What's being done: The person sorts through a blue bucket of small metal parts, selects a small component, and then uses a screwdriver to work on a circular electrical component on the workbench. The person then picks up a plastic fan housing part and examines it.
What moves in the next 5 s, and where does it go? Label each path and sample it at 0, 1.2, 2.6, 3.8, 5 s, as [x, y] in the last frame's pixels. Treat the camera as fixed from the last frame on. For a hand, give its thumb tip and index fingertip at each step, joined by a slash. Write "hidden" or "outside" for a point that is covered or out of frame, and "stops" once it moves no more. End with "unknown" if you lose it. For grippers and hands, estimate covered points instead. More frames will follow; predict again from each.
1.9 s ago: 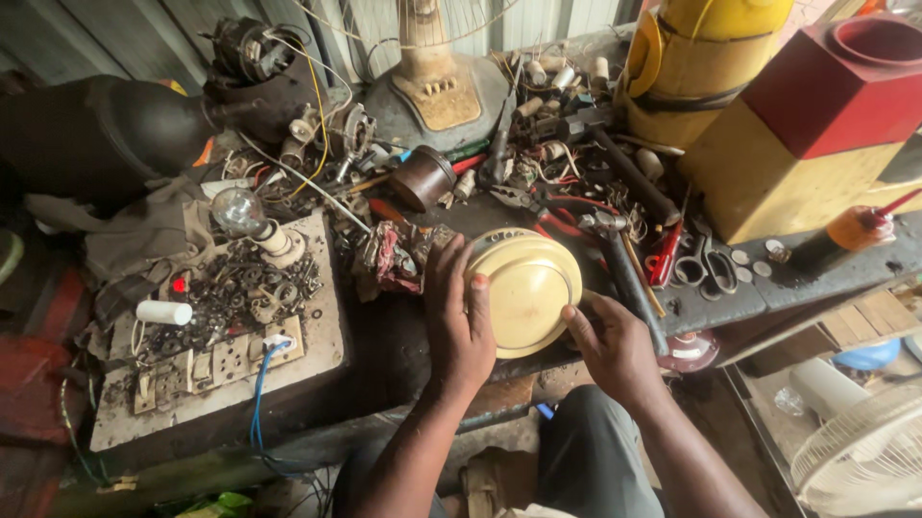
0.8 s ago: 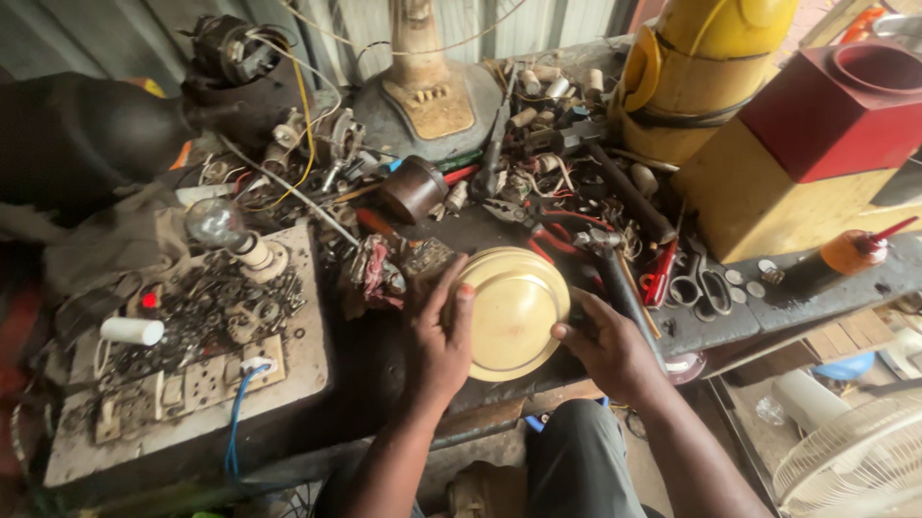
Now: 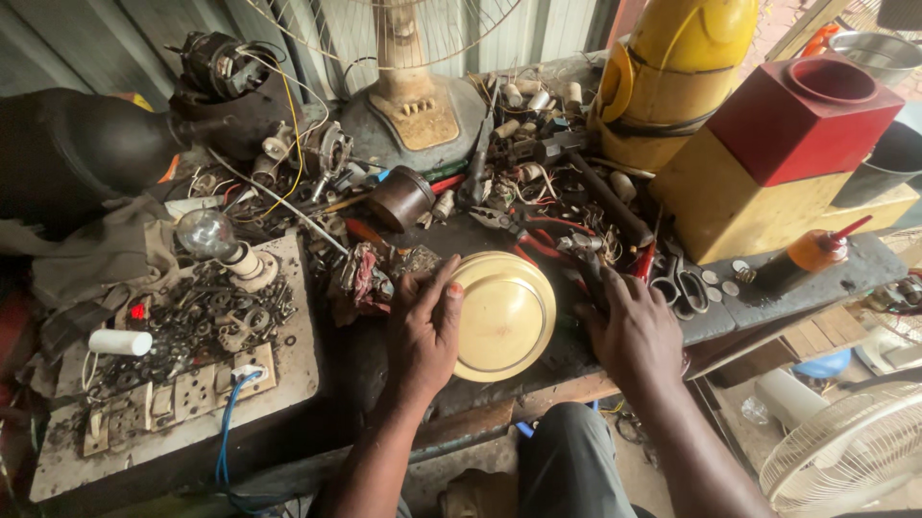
cream ceiling fan motor housing: [498, 317] [495, 314] [496, 340] [508, 385] [509, 384]
black-handled hammer: [601, 298] [555, 375] [656, 282] stops
left hand: [458, 290]/[454, 260] [460, 286]/[454, 258] [468, 314]/[459, 284] [453, 398]/[468, 343] [458, 368]/[476, 341]
right hand: [583, 309]/[605, 269] [544, 402]/[570, 357] [583, 322]/[577, 296] [566, 476]/[537, 373] [548, 442]/[525, 363]

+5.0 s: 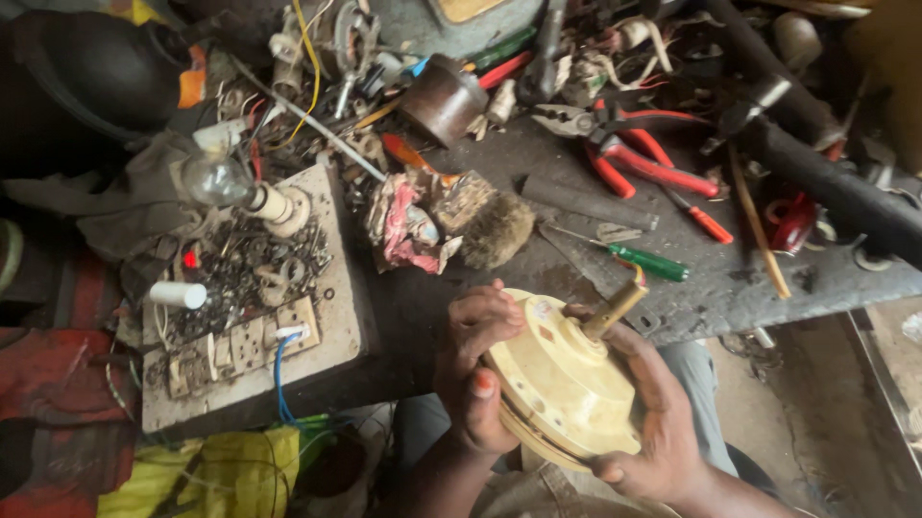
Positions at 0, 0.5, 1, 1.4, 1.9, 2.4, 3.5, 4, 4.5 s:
cream ceiling fan motor housing: [562, 383] [565, 353] [563, 346] [550, 340] [552, 344] [546, 347] [535, 351] [540, 351] [524, 317]
left hand: [482, 379]/[517, 326] [535, 317]/[547, 250] [536, 307]/[554, 253] [508, 298]/[541, 236] [513, 300]/[552, 244] [511, 297]/[553, 251] [492, 296]/[540, 259] [503, 294]/[545, 261] [523, 354]/[467, 268]
right hand: [608, 473]/[595, 325] [595, 435]/[608, 311] [570, 431]/[605, 313] [558, 444]/[591, 272] [544, 435]/[587, 289] [529, 445]/[584, 292] [523, 448]/[578, 295] [532, 450]/[583, 288] [504, 421]/[581, 288]

